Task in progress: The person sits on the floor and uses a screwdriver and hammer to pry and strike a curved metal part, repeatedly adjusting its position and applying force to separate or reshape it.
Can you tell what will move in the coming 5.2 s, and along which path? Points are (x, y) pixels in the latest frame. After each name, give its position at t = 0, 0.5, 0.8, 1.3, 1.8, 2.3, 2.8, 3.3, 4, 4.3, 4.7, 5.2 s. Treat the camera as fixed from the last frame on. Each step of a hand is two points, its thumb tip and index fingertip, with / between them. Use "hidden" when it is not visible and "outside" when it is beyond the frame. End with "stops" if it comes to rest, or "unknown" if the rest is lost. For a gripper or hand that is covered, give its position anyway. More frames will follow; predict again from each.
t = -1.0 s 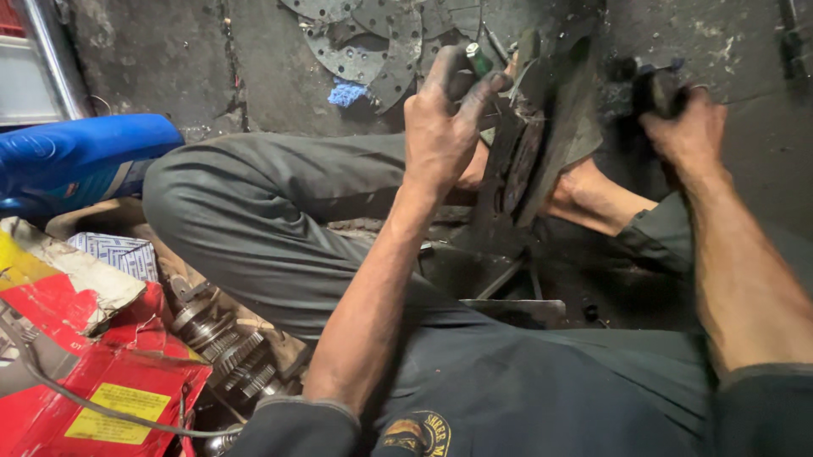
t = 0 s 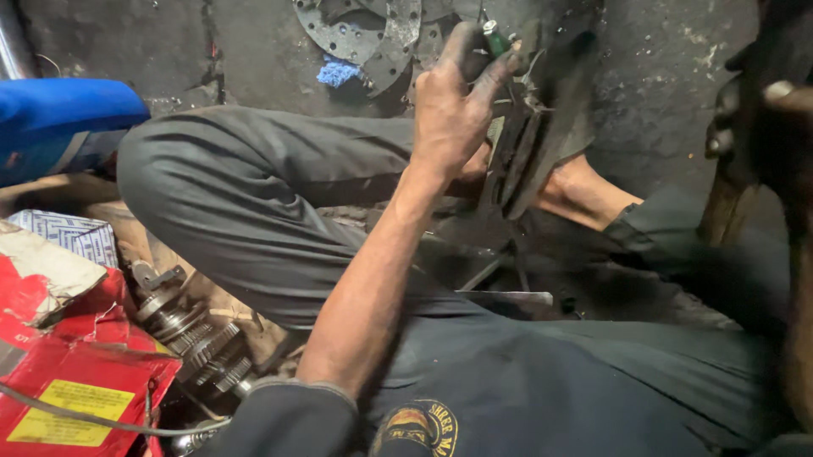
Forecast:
hammer with wooden handle: (750, 133) (711, 144) (662, 134) (635, 175) (654, 143) (691, 110) (675, 120) stops
green-handled screwdriver: (499, 48) (511, 79) (496, 79) (509, 90) (508, 93) (518, 105) hidden hidden hidden (598, 144) (631, 147) (640, 144)
dark round metal clutch plate: (533, 127) (525, 136) (516, 147) (521, 158) (524, 152) (549, 144) (547, 142) (529, 136) (528, 148) (532, 150) (520, 149) (525, 144)
left hand: (508, 57)/(494, 36) (520, 86)/(505, 48) (508, 93)/(498, 53) (515, 104)/(510, 69) (517, 103)/(515, 75) (537, 146)/(512, 83) (530, 136)/(506, 97) (501, 137)/(481, 96) (492, 116)/(493, 110) (504, 116)/(499, 105) (493, 113)/(482, 109) (502, 143)/(487, 139)
right hand: (758, 89)/(732, 68) (684, 131)/(676, 89) (634, 138)/(620, 110) (556, 102)/(592, 117) (576, 79)/(608, 97) (650, 88)/(674, 70) (497, 45)/(496, 83) (558, 71)/(566, 101) (534, 164)/(510, 141) (540, 168)/(529, 153) (632, 155)/(628, 129) (665, 51)/(618, 78)

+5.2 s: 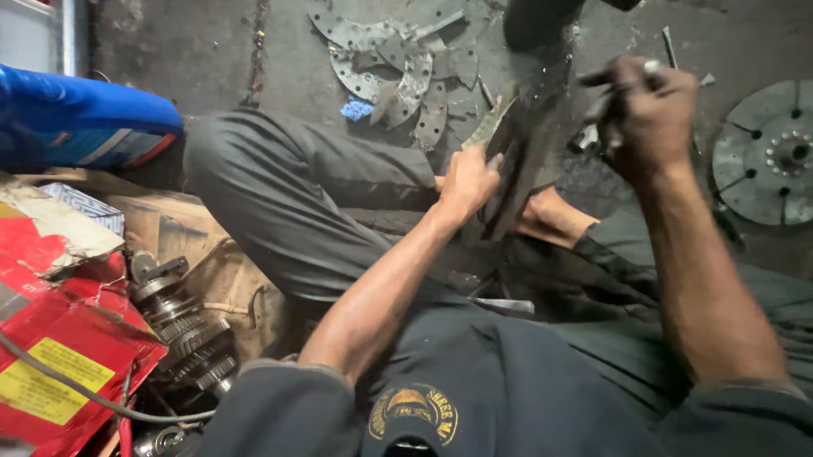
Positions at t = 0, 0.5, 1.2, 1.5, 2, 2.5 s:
green-handled screwdriver: (607, 127) (629, 162) (649, 173) (644, 171) (647, 161) (644, 158)
dark round metal clutch plate: (516, 163) (541, 193) (570, 197) (566, 194) stops
left hand: (497, 159)/(484, 159) (577, 236)/(545, 181) (604, 203)/(567, 152) (601, 200)/(568, 158) stops
right hand: (618, 57)/(588, 80) (789, 99)/(702, 117) (779, 131)/(684, 154) (780, 132)/(681, 155) (775, 119)/(673, 162) (776, 107)/(671, 154)

